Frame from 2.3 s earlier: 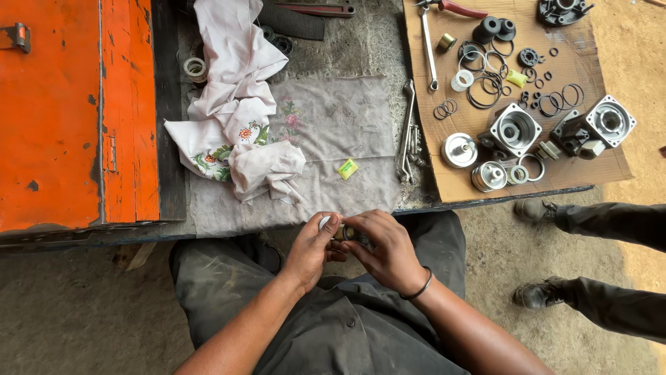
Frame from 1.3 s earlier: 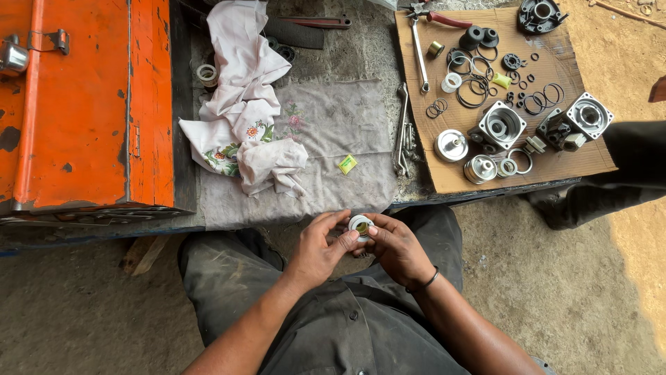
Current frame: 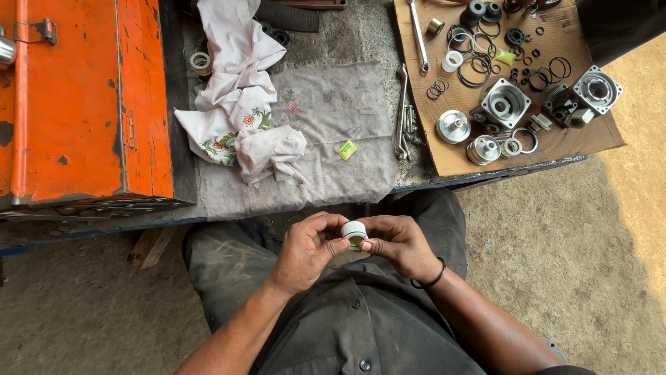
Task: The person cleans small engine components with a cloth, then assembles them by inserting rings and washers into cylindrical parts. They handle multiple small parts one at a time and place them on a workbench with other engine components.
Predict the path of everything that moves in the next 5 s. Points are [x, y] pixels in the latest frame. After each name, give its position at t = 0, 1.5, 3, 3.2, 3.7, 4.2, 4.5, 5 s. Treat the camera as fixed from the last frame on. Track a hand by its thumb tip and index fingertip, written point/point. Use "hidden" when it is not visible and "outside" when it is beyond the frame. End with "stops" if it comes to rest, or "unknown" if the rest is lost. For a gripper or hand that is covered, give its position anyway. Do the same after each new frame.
white cylindrical bushing with brass insert: [354, 234] [378, 293] [330, 170] [334, 172] [328, 175] stops
left hand: [348, 243]/[350, 226] [374, 305]/[371, 266] [326, 165]/[328, 176] [330, 171]/[331, 175] [318, 172]/[319, 178] [277, 173]/[263, 150] [282, 178]/[274, 154] [279, 179]/[274, 159]
right hand: [362, 247]/[352, 228] [388, 299]/[377, 256] [334, 168]/[332, 171] [336, 171]/[337, 177] [346, 173]/[348, 176] [401, 199]/[397, 194] [400, 199]/[399, 192] [444, 183]/[442, 177]

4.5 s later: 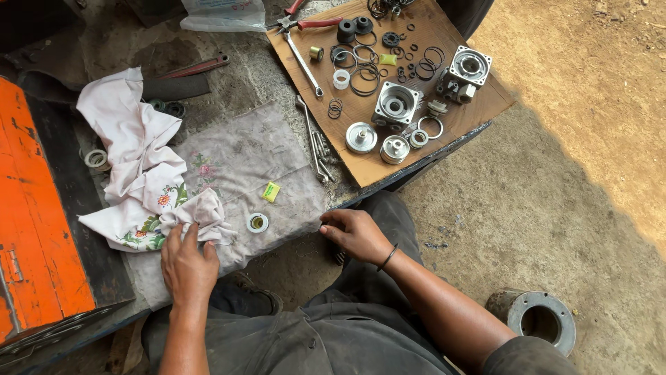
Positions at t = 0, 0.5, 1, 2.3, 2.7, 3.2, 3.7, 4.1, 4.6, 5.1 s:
cream plastic piston: [437, 107] [437, 107] [437, 107] [446, 108] [451, 110] [446, 109] [447, 109] [414, 153] [261, 227] hidden
small pale pink rag: [202, 216] [202, 216] [202, 216] [202, 216] [202, 216] [202, 216] [202, 216] [205, 215] [187, 215] [259, 259]
left hand: [210, 243]/[194, 224] [209, 244]/[198, 227] [212, 243]/[200, 230] [212, 242]/[201, 228] [213, 242]/[203, 228] [214, 243]/[202, 228] [214, 241]/[203, 227] [215, 242]/[202, 226] [147, 239]/[141, 229] [198, 306]/[189, 283]
right hand: [322, 228]/[323, 219] [359, 199]/[358, 192] [397, 166]/[398, 162] [446, 119]/[451, 108] [459, 115]/[462, 109] [448, 117]/[452, 112] [449, 114]/[455, 111] [424, 158]/[424, 154] [266, 226]/[266, 224] [221, 284]/[213, 295]

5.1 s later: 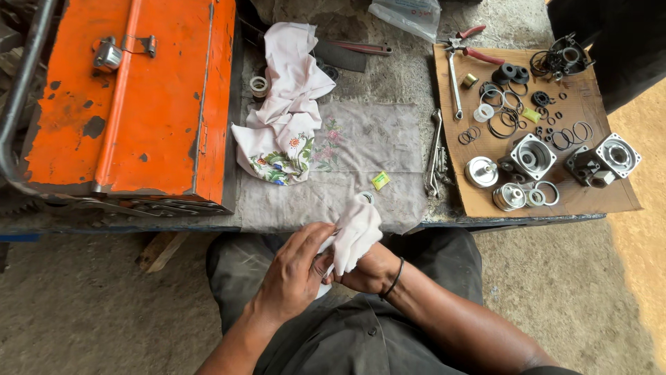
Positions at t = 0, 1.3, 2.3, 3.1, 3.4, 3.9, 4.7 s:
cream plastic piston: hidden [335, 250] [332, 252] [353, 263] [364, 263] [369, 250] [363, 276]
small pale pink rag: [354, 234] [323, 238] [350, 269] [367, 286] [373, 293] [371, 293] [357, 299]
large black O-ring: hidden [333, 247] [334, 250] [358, 262] [362, 259] [368, 253] hidden
left hand: [332, 248]/[330, 225] [325, 238]/[321, 239] [362, 274]/[337, 232] [378, 289]/[358, 245] [380, 284]/[383, 244] [379, 264]/[376, 233] [356, 276]/[363, 257]
right hand: [331, 239]/[319, 245] [339, 262]/[328, 243] [352, 261]/[340, 244] [358, 246]/[351, 247] [370, 252]/[352, 247] [383, 243]/[359, 252] [375, 283]/[372, 266]

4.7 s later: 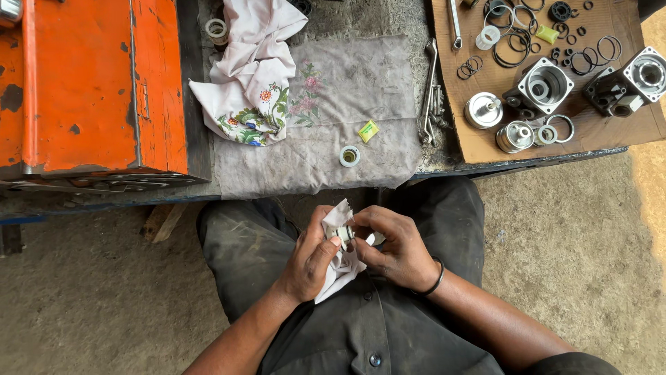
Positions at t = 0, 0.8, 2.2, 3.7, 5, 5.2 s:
cream plastic piston: [343, 236] [348, 245] hidden [298, 184] [319, 185] [313, 192]
small pale pink rag: [337, 260] [342, 268] [331, 266] [309, 216] [323, 222] [333, 212]
small black O-ring: hidden hidden hidden [319, 75] [308, 48] [308, 48]
left hand: [334, 237]/[343, 216] [362, 243]/[352, 230] [334, 229]/[328, 224] [291, 177]/[297, 171] [299, 189]/[321, 171] [306, 197]/[318, 180]
right hand: [357, 242]/[353, 225] [362, 249]/[359, 232] [345, 241]/[336, 226] [325, 73]/[324, 75] [325, 246]/[318, 240] [360, 215]/[354, 209]

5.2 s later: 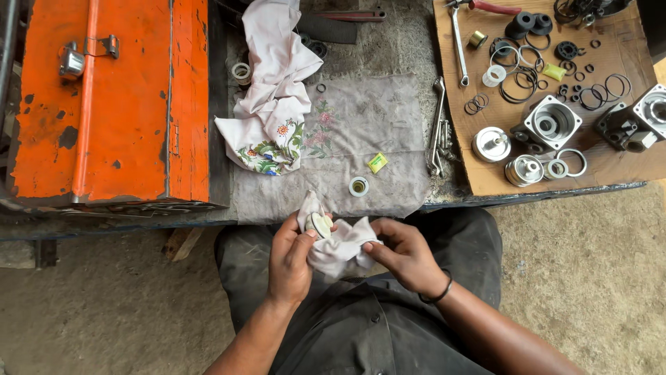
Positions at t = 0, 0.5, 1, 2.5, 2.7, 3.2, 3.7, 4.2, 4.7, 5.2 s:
cream plastic piston: [321, 225] [354, 261] [358, 270] [354, 272] [353, 266] [349, 261] [347, 262] [350, 264] [318, 238] [290, 233]
small pale pink rag: [339, 245] [356, 292] [367, 302] [360, 303] [360, 298] [358, 273] [352, 275] [352, 274] [340, 254] [316, 239]
large black O-ring: [321, 226] [358, 261] [362, 270] hidden [353, 263] [353, 262] [354, 261] [360, 259] [374, 205] [322, 103]
left hand: [314, 229]/[326, 213] [353, 265]/[353, 246] [358, 275]/[356, 252] [356, 277]/[351, 260] [354, 268]/[346, 254] [355, 268]/[344, 246] [350, 268]/[342, 247] [353, 271]/[345, 250] [302, 240]/[316, 220] [268, 232]/[289, 214]
right hand: [366, 248]/[361, 241] [363, 283]/[354, 244] [374, 294]/[358, 252] [371, 293]/[354, 259] [362, 288]/[364, 264] [361, 275]/[369, 270] [360, 272]/[364, 267] [366, 271]/[372, 263] [389, 214]/[388, 211] [326, 97]/[327, 100]

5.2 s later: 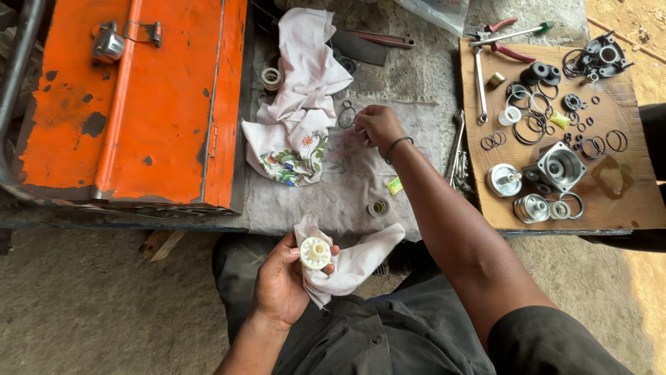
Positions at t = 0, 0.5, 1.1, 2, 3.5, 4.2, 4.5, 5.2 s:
cream plastic piston: [315, 252] [343, 237] [332, 217] [413, 267] [415, 247] [417, 261] [427, 248] [415, 261]
small pale pink rag: [349, 262] [335, 277] [336, 270] [392, 306] [296, 184] stops
small black O-ring: [595, 100] [595, 100] [595, 100] [595, 100] hidden [595, 98] [566, 130] [449, 260]
left hand: [294, 249]/[315, 232] [325, 243]/[340, 221] [311, 208]/[334, 200] [405, 272]/[411, 268] [416, 245]/[416, 233] [419, 259]/[419, 249] [430, 252]/[429, 237] [423, 278]/[421, 244]
right hand: [353, 115]/[354, 119] [343, 301]/[332, 292] [386, 298]/[385, 291] [410, 279]/[408, 258] [618, 90]/[614, 91] [589, 100]/[597, 97] [607, 109]/[610, 106] [459, 256]/[449, 253]

